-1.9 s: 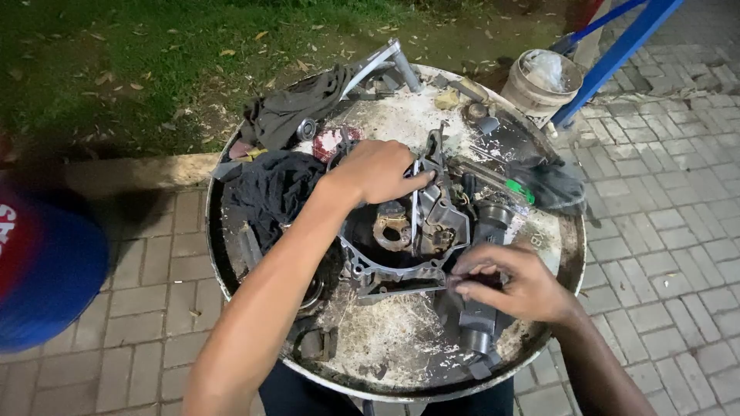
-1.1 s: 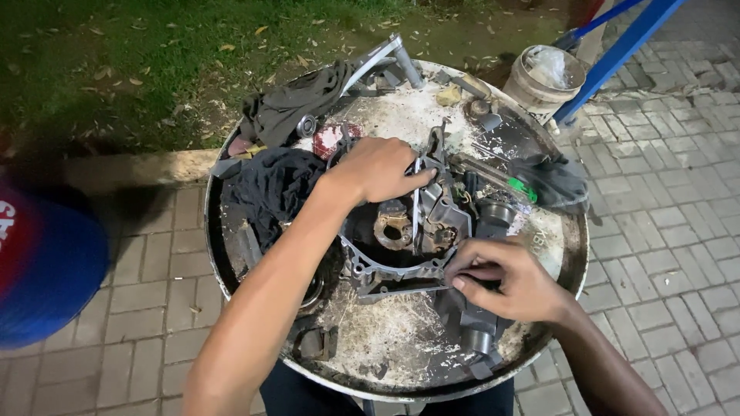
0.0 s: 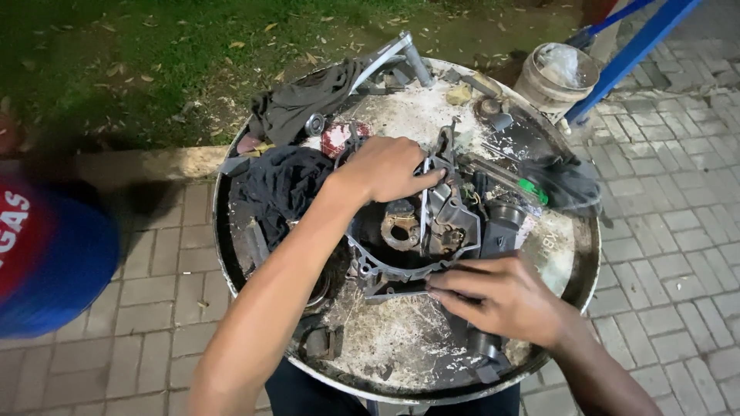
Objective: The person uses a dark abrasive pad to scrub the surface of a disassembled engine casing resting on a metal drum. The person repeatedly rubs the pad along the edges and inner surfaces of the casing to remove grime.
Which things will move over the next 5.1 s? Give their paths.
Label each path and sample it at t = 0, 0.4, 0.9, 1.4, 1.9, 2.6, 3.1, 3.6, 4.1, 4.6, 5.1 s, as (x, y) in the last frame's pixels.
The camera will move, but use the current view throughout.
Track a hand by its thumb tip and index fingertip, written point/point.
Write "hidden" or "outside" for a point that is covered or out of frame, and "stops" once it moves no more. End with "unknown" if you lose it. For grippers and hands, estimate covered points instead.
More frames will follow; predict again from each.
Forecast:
small dark abrasive pad: (430, 284) (427, 288) (413, 285) (402, 282) (392, 284) (461, 270) (455, 268) (455, 270) (443, 280) (445, 280) (435, 285)
left hand: (445, 176)/(401, 184) (445, 176)/(401, 186) (444, 176)/(401, 186) (445, 174)/(402, 182) (443, 175)/(401, 183) (440, 181)/(413, 171) (438, 179)/(410, 172) (439, 182)/(410, 175) (441, 181)/(410, 176) stops
right hand: (436, 302)/(430, 292) (443, 296)/(428, 291) (423, 329)/(416, 285) (423, 319)/(406, 282) (417, 322)/(397, 285) (471, 276)/(472, 267) (465, 278)/(457, 275) (465, 280)/(456, 279) (459, 296)/(445, 295) (464, 293)/(447, 295) (455, 297)/(437, 298)

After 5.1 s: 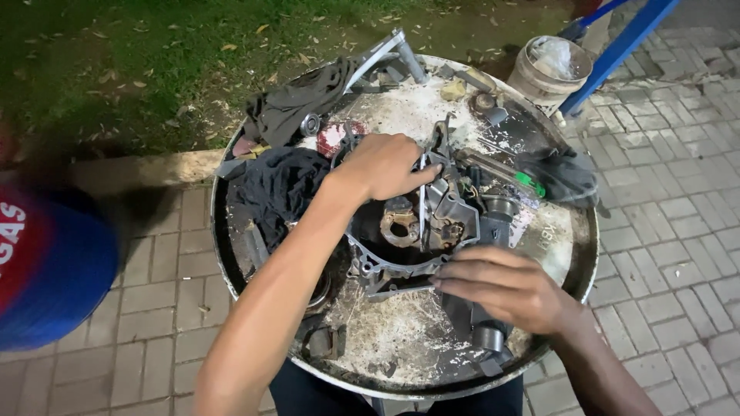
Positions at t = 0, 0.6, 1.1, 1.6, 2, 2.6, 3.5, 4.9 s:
small dark abrasive pad: (436, 280) (473, 252) (452, 268) (471, 251) (452, 271) (448, 272) (443, 274) (445, 266)
right hand: (456, 291)/(438, 293) (489, 255)/(479, 255) (463, 272)/(452, 274) (488, 252)/(478, 255) (464, 279)/(453, 280) (462, 281)/(451, 283) (459, 286)/(446, 288) (461, 273)/(443, 269)

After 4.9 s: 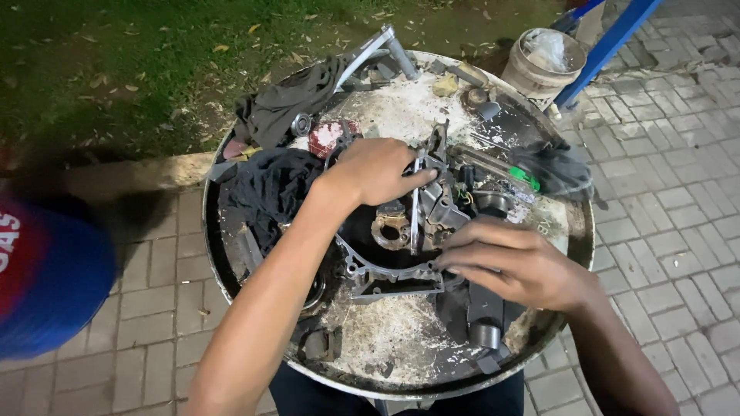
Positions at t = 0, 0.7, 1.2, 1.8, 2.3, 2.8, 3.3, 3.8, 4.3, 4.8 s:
small dark abrasive pad: (438, 265) (442, 275) (439, 279) (440, 278) (444, 284) (440, 279) (435, 284) (429, 284) (442, 274) (432, 282)
left hand: (434, 180)/(408, 172) (439, 175)/(396, 184) (437, 175)/(396, 184) (436, 176)/(394, 184) (429, 179)/(405, 172) (437, 176)/(397, 184) (437, 175)/(398, 182) (438, 174)/(396, 186) (433, 184)/(401, 178) (435, 180)/(402, 177)
right hand: (454, 271)/(435, 268) (460, 289)/(449, 283) (463, 286)/(446, 285) (450, 297)/(441, 280) (451, 294)/(441, 281) (450, 291)/(447, 280) (459, 287)/(441, 283) (456, 299)/(436, 286) (467, 280)/(447, 275) (451, 291)/(434, 291)

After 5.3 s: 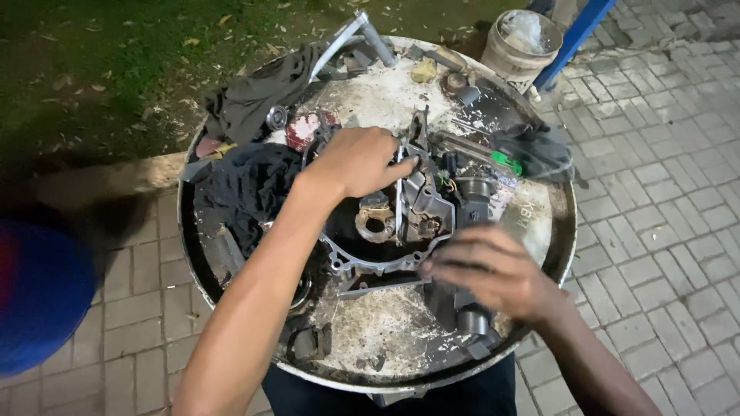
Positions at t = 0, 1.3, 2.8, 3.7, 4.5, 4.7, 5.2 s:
small dark abrasive pad: (424, 270) (455, 254) (425, 266) (438, 284) (430, 270) (435, 270) (459, 243)
right hand: (448, 275)/(429, 276) (463, 255)/(452, 253) (447, 273)/(434, 267) (448, 292)/(437, 292) (431, 277)/(432, 274) (435, 275)/(436, 271) (467, 246)/(455, 233)

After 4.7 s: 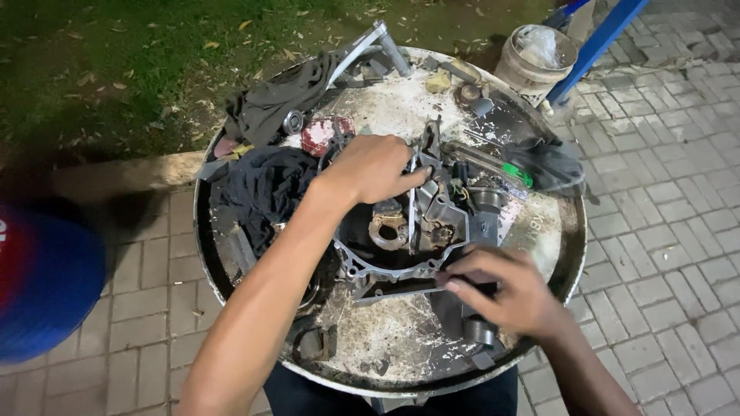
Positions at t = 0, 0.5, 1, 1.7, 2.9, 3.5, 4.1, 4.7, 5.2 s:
small dark abrasive pad: (443, 278) (468, 252) (440, 276) (440, 274) (437, 278) (442, 287) (435, 287) (451, 282) (438, 316)
left hand: (426, 178)/(398, 173) (423, 175)/(394, 171) (429, 175)/(387, 184) (430, 174)/(387, 185) (427, 180)/(395, 181) stops
right hand: (442, 284)/(443, 280) (476, 256)/(465, 243) (457, 285)/(447, 273) (465, 283)/(447, 274) (458, 282)/(447, 282) (454, 293)/(447, 283) (444, 310)/(438, 291) (467, 292)/(456, 291) (451, 298)/(430, 283)

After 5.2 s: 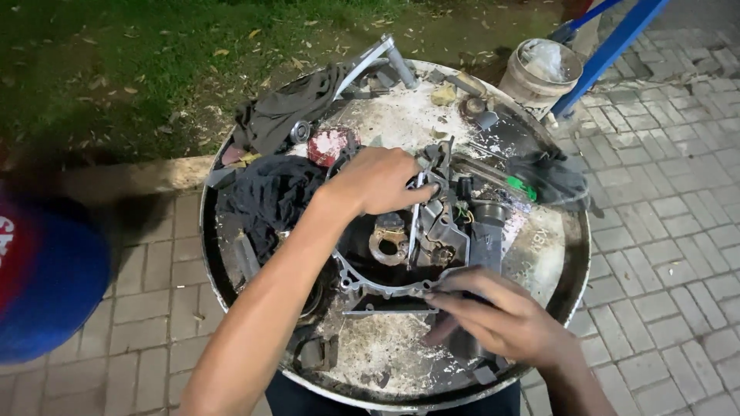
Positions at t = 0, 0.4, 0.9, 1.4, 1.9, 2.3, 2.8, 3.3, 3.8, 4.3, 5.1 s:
small dark abrasive pad: (441, 330) (437, 332) (457, 292) (415, 301) (418, 303) (435, 304) (482, 304) (434, 300) (435, 305) (435, 309) (403, 304)
right hand: (454, 312)/(433, 297) (443, 334)/(445, 319) (480, 303)/(449, 294) (441, 315)/(417, 299) (450, 318)/(425, 292) (464, 318)/(436, 295) (503, 322)/(489, 299) (449, 337)/(432, 307) (465, 318)/(437, 296) (463, 328)/(440, 306) (445, 321)/(407, 303)

